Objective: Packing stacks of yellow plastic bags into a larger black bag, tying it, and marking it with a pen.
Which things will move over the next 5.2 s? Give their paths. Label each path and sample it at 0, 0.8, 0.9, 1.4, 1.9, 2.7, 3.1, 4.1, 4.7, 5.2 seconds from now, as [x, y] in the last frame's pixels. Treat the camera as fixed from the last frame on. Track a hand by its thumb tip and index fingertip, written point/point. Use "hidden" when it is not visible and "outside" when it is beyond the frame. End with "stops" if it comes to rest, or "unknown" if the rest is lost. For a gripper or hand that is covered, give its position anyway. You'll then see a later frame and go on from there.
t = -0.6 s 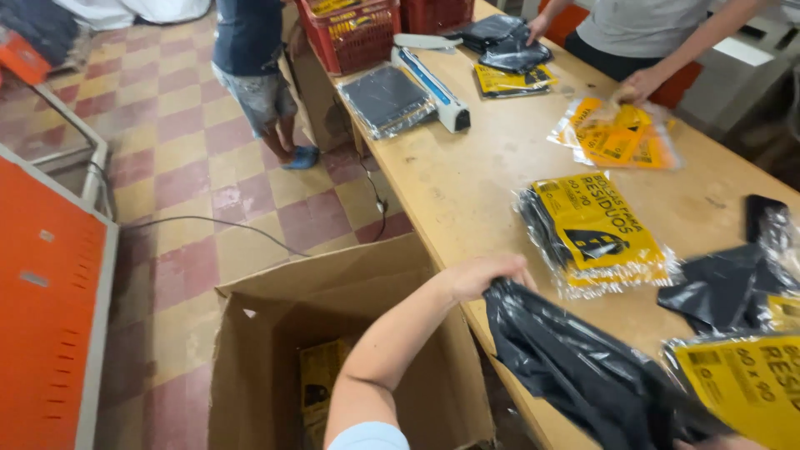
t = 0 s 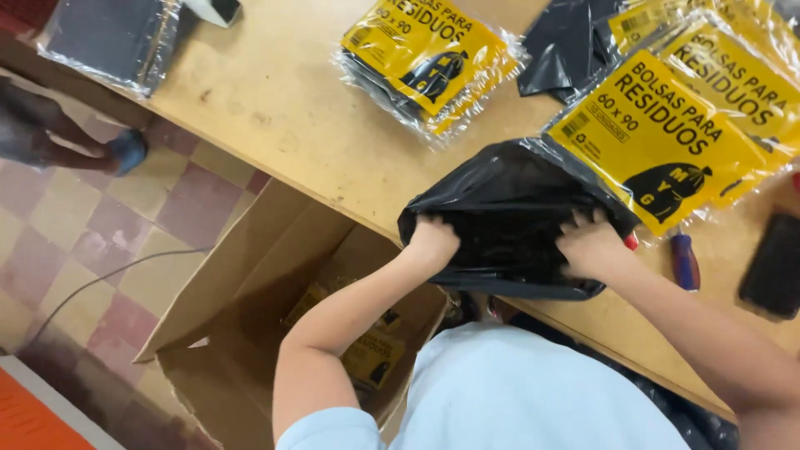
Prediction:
large black plastic bag: [512, 222] [523, 224] [521, 218] [520, 211] [531, 209] [476, 179] stops
stack of yellow bag packets: [428, 56] [428, 56] [428, 56] [428, 56] [428, 56] [433, 53] [434, 63] [440, 89] [434, 122] [433, 111]
left hand: [448, 245]/[446, 243] [463, 236]/[453, 208] [468, 245]/[458, 224] [474, 250]/[484, 198] [510, 254]/[513, 241] [433, 62]/[415, 48] [385, 5]/[372, 11] [370, 76]/[375, 100] [361, 155]/[357, 154] [365, 142]/[369, 151]
right hand: [566, 268]/[564, 245] [578, 258]/[584, 223] [569, 264]/[575, 233] [538, 267]/[542, 207] [531, 253]/[534, 222] [497, 73]/[506, 85] [484, 58]/[484, 98] [459, 73]/[467, 64] [458, 104]/[487, 106] [459, 112]/[478, 89]

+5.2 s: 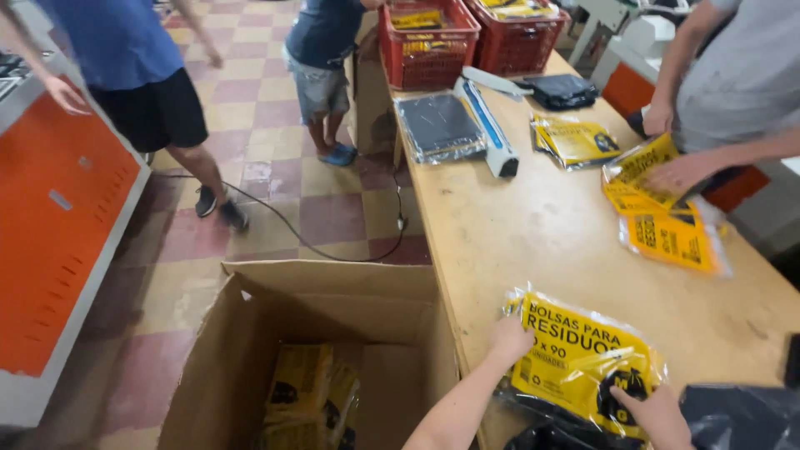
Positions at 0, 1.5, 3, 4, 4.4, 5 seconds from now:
stack of yellow bag packets: [582, 363] [584, 369] [582, 367] [570, 374] [566, 376] [576, 389]
left hand: [532, 333]/[528, 341] [554, 346]/[551, 344] [541, 350]/[521, 336] [523, 356]/[505, 340] [531, 358]/[508, 347] [535, 369]/[517, 358]
right hand: [612, 389]/[638, 389] [649, 390]/[653, 387] [642, 381]/[650, 378] [593, 391]/[633, 386] [588, 393]/[632, 389] [623, 403]/[668, 404]

